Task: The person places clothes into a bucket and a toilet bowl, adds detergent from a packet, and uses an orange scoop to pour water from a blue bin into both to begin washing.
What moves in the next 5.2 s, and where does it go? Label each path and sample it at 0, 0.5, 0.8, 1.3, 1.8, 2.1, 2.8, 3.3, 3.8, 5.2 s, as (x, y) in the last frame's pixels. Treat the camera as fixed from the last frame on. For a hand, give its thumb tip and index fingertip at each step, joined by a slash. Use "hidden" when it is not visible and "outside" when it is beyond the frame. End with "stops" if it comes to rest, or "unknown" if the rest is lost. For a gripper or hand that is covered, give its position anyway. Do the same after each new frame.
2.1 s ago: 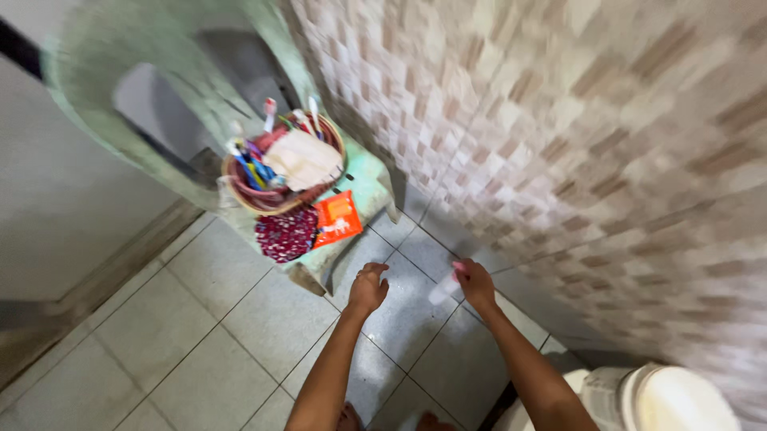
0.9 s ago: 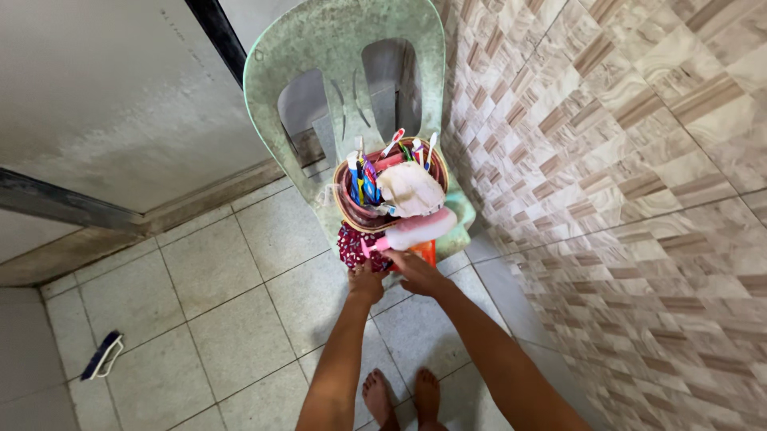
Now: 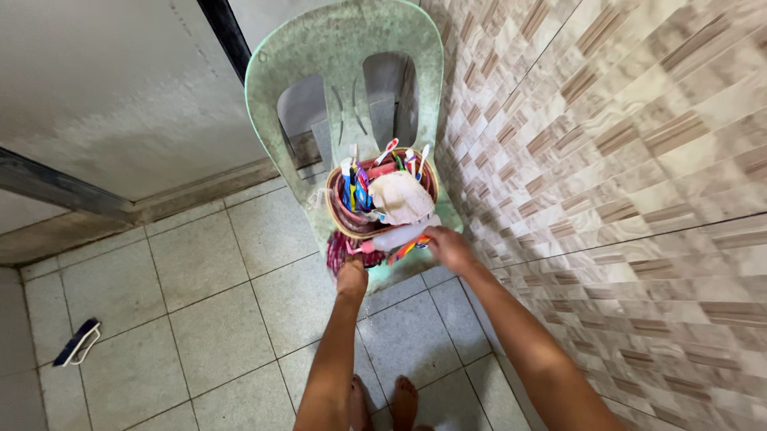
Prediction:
orange Tide detergent packet: (410, 247) (457, 232) (492, 260) (538, 428) outside outside outside outside outside outside
red patterned cloth with black back: (350, 253) (362, 249) (366, 266) (471, 349) outside outside outside outside outside outside
left hand: (362, 266)/(359, 255) (352, 258)/(349, 250) (361, 257)/(363, 253) (471, 309)/(477, 301) outside outside outside outside outside outside
right hand: (431, 243)/(426, 234) (480, 248)/(471, 243) (508, 285)/(498, 273) outside outside outside outside outside outside outside

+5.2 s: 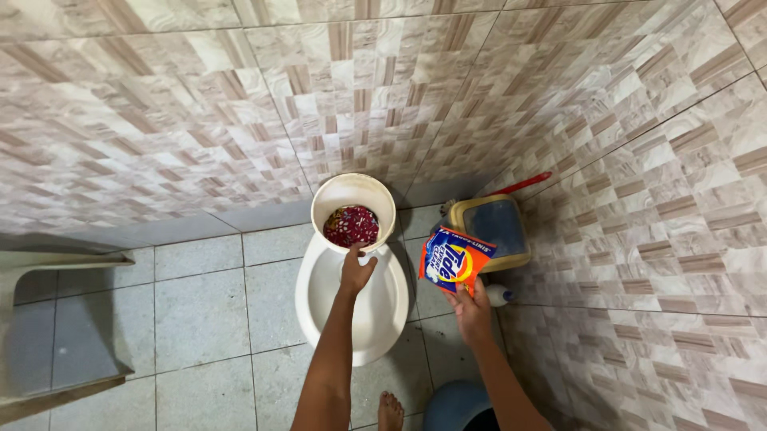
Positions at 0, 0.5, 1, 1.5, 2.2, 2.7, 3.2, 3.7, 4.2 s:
orange Tide detergent packet: (454, 260) (441, 291) (432, 371) (465, 368) (545, 398) (529, 390) (525, 378) (512, 380) (408, 347)
orange water scoop: outside outside outside outside outside outside (496, 420) outside (517, 380)
left hand: (374, 257)/(361, 241) (428, 285)/(431, 278) (419, 365)/(432, 355) (455, 378)/(465, 361) outside/(540, 389) (527, 411)/(525, 386) (524, 400)/(523, 375) (517, 407)/(509, 377) (418, 368)/(403, 345)
right hand: (461, 284)/(460, 269) (462, 315)/(455, 299) (513, 420)/(517, 405) (546, 405)/(559, 399) outside/(640, 428) outside/(530, 410) outside outside (499, 423)/(503, 416)

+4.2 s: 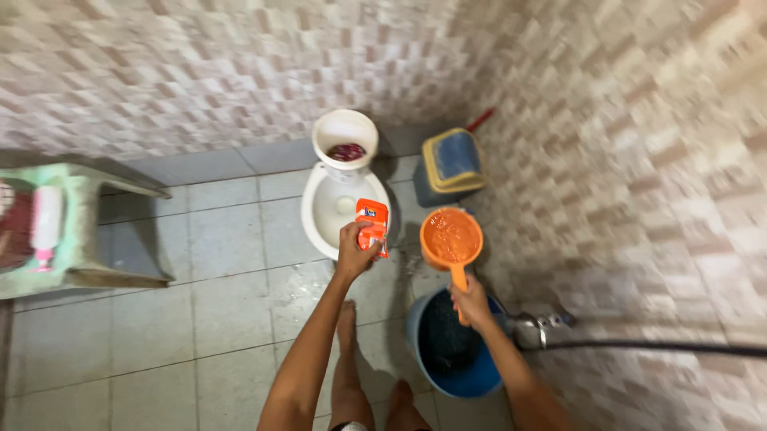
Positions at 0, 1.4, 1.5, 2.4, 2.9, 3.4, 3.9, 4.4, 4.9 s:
orange Tide detergent packet: (373, 226) (291, 175) (292, 174) (335, 221) (389, 290) (387, 286) (390, 289) (360, 264) (317, 217)
orange water scoop: (451, 238) (380, 133) (376, 129) (423, 219) (445, 334) (467, 322) (448, 308) (420, 255) (394, 152)
left hand: (382, 242)/(368, 224) (302, 188)/(291, 174) (303, 186)/(290, 170) (343, 234)/(331, 218) (396, 305)/(388, 289) (393, 299)/(386, 283) (396, 302)/(388, 285) (370, 280)/(358, 262) (326, 232)/(316, 216)
right hand: (448, 287)/(453, 284) (384, 173)/(394, 158) (382, 172)/(389, 161) (431, 246)/(423, 255) (446, 346)/(444, 350) (446, 329)/(448, 329) (453, 330)/(448, 337) (436, 291)/(436, 297) (389, 183)/(401, 178)

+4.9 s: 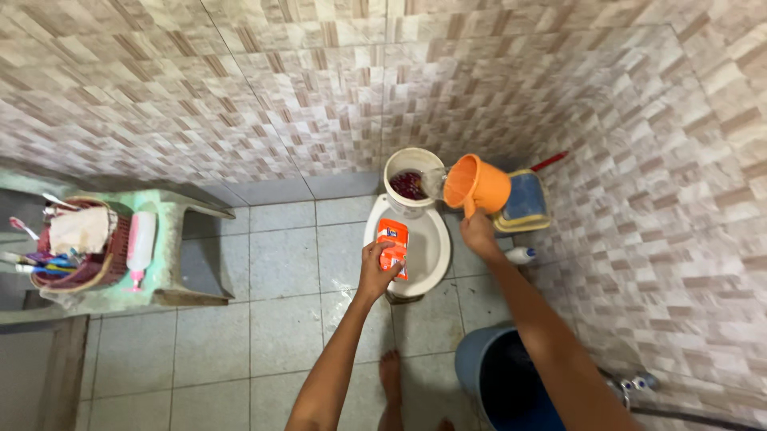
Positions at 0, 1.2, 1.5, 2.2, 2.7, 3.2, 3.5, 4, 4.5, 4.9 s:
orange Tide detergent packet: (393, 248) (436, 262) (486, 296) (511, 373) (479, 377) outside outside (301, 417) (282, 427) (305, 409)
orange water scoop: (476, 186) (502, 320) (511, 405) stops
left hand: (402, 265)/(391, 246) (439, 271)/(420, 244) (484, 317)/(472, 282) (508, 363)/(504, 356) (479, 389)/(474, 383) (378, 407)/(377, 404) (325, 422)/(325, 421) (294, 407)/(295, 401) (277, 403)/(279, 401) (292, 387)/(291, 383)
right hand: (464, 216)/(476, 211) (517, 339)/(514, 352) (545, 351)/(544, 352) (519, 358)/(520, 354) (481, 366)/(489, 363) (386, 416)/(389, 407) (341, 430)/outside (299, 395)/(297, 393) (288, 402)/(283, 402) (302, 368)/(301, 361)

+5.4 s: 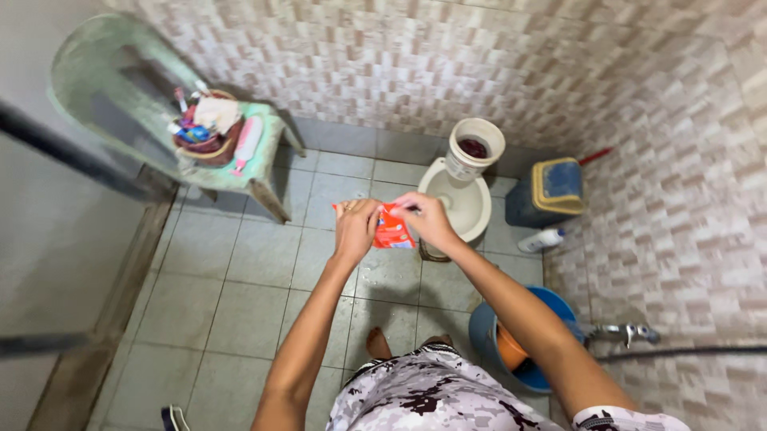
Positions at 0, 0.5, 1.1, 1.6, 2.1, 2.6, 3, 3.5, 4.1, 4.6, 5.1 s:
orange Tide detergent packet: (386, 227) (459, 240) (526, 262) (518, 255) (455, 251) (374, 246) (358, 239) (407, 223) (475, 170) (483, 159) (460, 150)
left hand: (379, 210)/(380, 208) (464, 239)/(464, 236) (522, 260)/(524, 259) (514, 253)/(515, 251) (455, 228)/(457, 225) (379, 224)/(377, 222) (359, 212)/(357, 216) (396, 187)/(404, 194) (478, 146)/(472, 152) (504, 140)/(499, 138) (493, 140)/(487, 141)
right hand: (397, 212)/(395, 206) (521, 267)/(516, 278) (565, 298)/(571, 296) (572, 293)/(570, 290) (463, 236)/(464, 230) (386, 223)/(388, 219) (371, 214)/(369, 212) (412, 189)/(411, 184) (483, 140)/(485, 141) (503, 126)/(495, 133) (493, 132)/(488, 134)

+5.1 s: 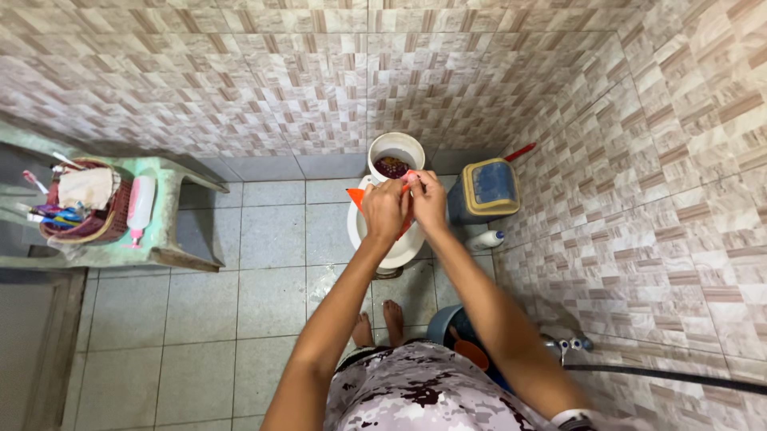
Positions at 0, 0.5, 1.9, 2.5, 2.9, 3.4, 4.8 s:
orange Tide detergent packet: (378, 201) (367, 194) (387, 200) (376, 205) (410, 184) (436, 177) (438, 145)
blue and yellow trash bin swing lid: (493, 186) (493, 186) (493, 186) (493, 186) (493, 186) (493, 178) (521, 177)
small orange packet scrap: hidden hidden hidden (514, 191) (477, 190) (479, 188) hidden
left hand: (407, 189)/(402, 190) (403, 192)/(400, 195) (420, 207)/(422, 204) (382, 205)/(383, 198) (423, 182)/(421, 179) (448, 180)/(446, 176) (385, 163)/(388, 154)
right hand: (409, 176)/(405, 177) (423, 171)/(415, 178) (437, 185)/(436, 192) (520, 187)/(515, 187) (478, 183)/(476, 178) (480, 187)/(477, 184) (433, 161)/(440, 151)

